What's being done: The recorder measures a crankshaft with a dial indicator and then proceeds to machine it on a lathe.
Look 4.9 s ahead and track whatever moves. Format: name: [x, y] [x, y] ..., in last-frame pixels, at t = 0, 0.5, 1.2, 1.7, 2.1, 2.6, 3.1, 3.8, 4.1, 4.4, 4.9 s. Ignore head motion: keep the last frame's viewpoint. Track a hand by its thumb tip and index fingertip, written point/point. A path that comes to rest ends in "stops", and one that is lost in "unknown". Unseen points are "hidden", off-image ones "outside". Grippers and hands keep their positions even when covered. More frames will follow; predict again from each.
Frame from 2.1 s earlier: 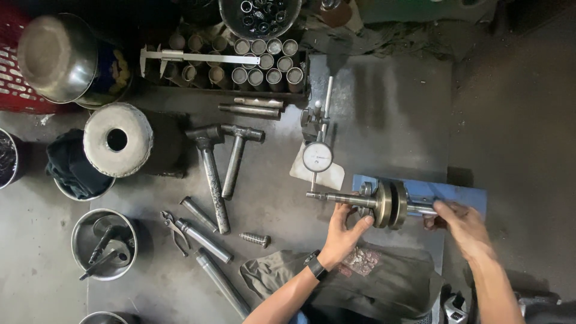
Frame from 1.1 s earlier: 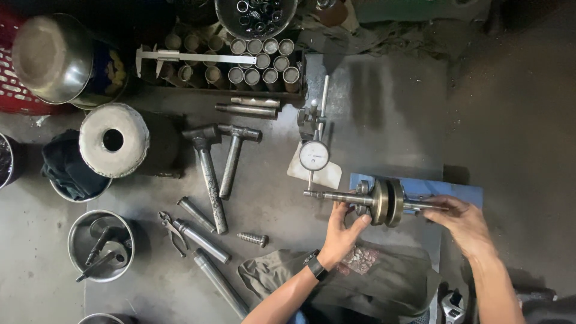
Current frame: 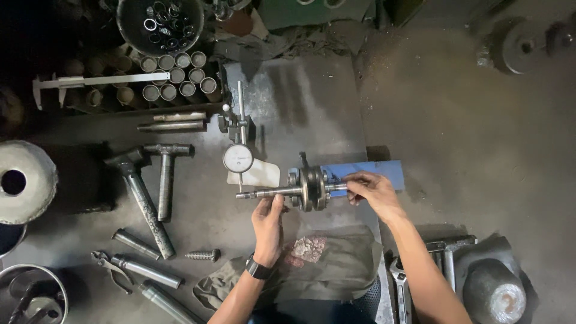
steel crankshaft with connecting rod: [312, 188] [326, 225] [333, 270] [321, 197] [313, 191] [311, 186] [314, 189] stops
left hand: [278, 197]/[282, 193] [253, 194]/[285, 189] [311, 175]/[331, 171] [291, 203]/[290, 190] [286, 197]/[288, 191] [288, 199]/[282, 182] [297, 205]/[291, 184] stops
right hand: [350, 185]/[345, 181] [382, 209]/[362, 208] [356, 298]/[349, 278] [334, 200]/[333, 189] [321, 192]/[320, 181] [341, 216]/[328, 197] [370, 180]/[370, 188] [373, 177]/[371, 185] [370, 184]/[368, 184] [370, 193]/[369, 185] [371, 185]/[369, 187]

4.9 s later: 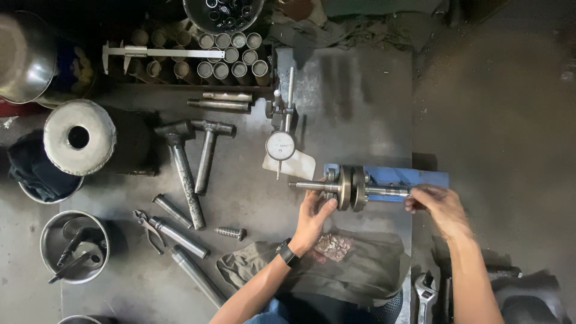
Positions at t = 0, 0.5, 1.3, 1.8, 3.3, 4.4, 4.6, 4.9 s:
steel crankshaft with connecting rod: [352, 188] [352, 188] [351, 190] [356, 196] [359, 199] stops
dial indicator on magnetic stand: [282, 129] [282, 129] [282, 129] [285, 136] [317, 131] stops
left hand: [334, 202]/[328, 181] [334, 202]/[330, 182] [291, 190]/[286, 170] [274, 140]/[272, 109] [313, 136]/[301, 99] [308, 133]/[302, 100] [308, 133]/[302, 101] [312, 136]/[301, 101]
right hand: [414, 193]/[411, 194] [415, 192]/[411, 192] [414, 201]/[409, 185] [433, 189]/[415, 189] [421, 197]/[415, 201] [420, 197]/[416, 201] [421, 201]/[416, 202] [420, 207]/[418, 198]

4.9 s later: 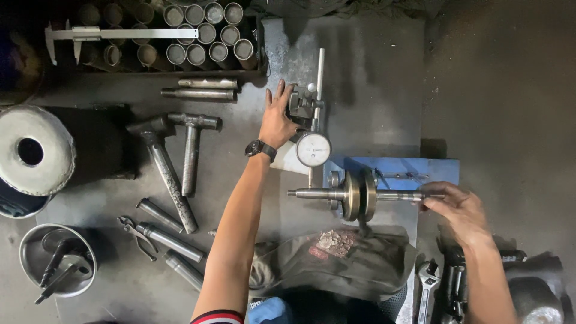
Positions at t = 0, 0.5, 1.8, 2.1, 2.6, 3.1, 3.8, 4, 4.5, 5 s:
steel crankshaft with connecting rod: [359, 194] [358, 194] [353, 190] [353, 192] [354, 191] [354, 191] [356, 191] [356, 192] [354, 191] [440, 267]
left hand: [306, 125]/[291, 85] [304, 123]/[293, 83] [337, 219]/[324, 187] [337, 219]/[322, 185] [337, 218]/[324, 186] [337, 218]/[324, 185] [339, 218]/[326, 187] [339, 218]/[327, 186] [324, 207]/[320, 188] [426, 278]/[445, 266]
right hand: [426, 203]/[424, 192] [429, 193]/[421, 195] [419, 200]/[419, 187] [429, 188]/[419, 187] [420, 196]/[418, 190] [422, 197]/[418, 184] [421, 191]/[418, 194] [428, 183]/[418, 190] [416, 196]/[414, 191] [406, 306]/[464, 210]

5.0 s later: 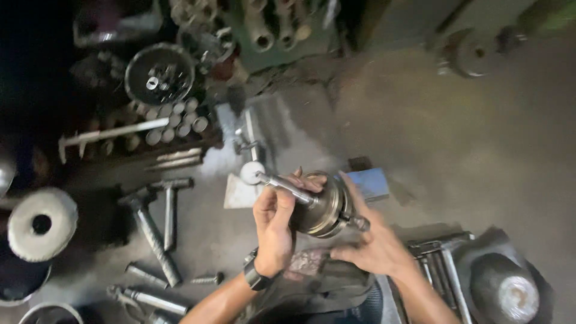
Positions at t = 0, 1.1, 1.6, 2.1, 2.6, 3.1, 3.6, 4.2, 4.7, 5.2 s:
steel crankshaft with connecting rod: [320, 205] [541, 288] [423, 229] [296, 207] [295, 207] [295, 204] [300, 208] stops
left hand: [282, 190]/[300, 188] [508, 260]/[502, 249] [377, 228]/[371, 216] [271, 219]/[269, 208] [275, 218]/[274, 211] [276, 218]/[268, 205] [286, 223]/[275, 204] stops
right hand: [329, 256]/[344, 176] [532, 290]/[572, 287] [421, 258]/[449, 201] [327, 208]/[327, 191] [322, 207]/[321, 193] [322, 204]/[320, 182] [354, 195]/[353, 200] [355, 202]/[353, 196] [356, 195]/[352, 196] [354, 203]/[353, 196]

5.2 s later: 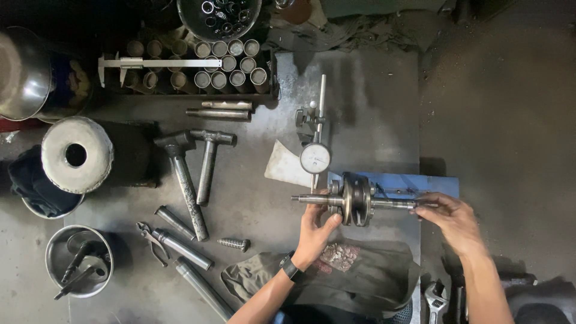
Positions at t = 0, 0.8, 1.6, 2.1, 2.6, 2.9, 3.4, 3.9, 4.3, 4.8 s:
steel crankshaft with connecting rod: [356, 201] [353, 207] outside outside outside [548, 307] [376, 221] [361, 212] [359, 207] [358, 206]
left hand: [340, 217]/[329, 191] [317, 211]/[323, 211] outside outside [536, 317]/[529, 296] [482, 293]/[479, 261] [333, 224]/[335, 209] [329, 217]/[330, 212] [328, 211]/[329, 205] [339, 223]/[331, 200]
right hand: [419, 211]/[418, 203] [425, 213]/[423, 217] outside/[541, 288] outside outside outside [421, 242]/[422, 218] [397, 225]/[397, 207] [392, 218]/[391, 200] [426, 205]/[420, 208]

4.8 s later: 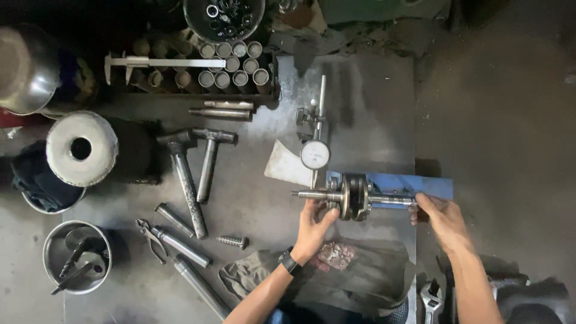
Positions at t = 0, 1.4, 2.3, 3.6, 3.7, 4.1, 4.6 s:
right hand: [420, 197]/[414, 199] [418, 202]/[413, 207] [410, 216]/[414, 193] [428, 194]/[417, 200] [425, 198]/[416, 205] [413, 211]/[415, 199] [423, 199]/[414, 199]

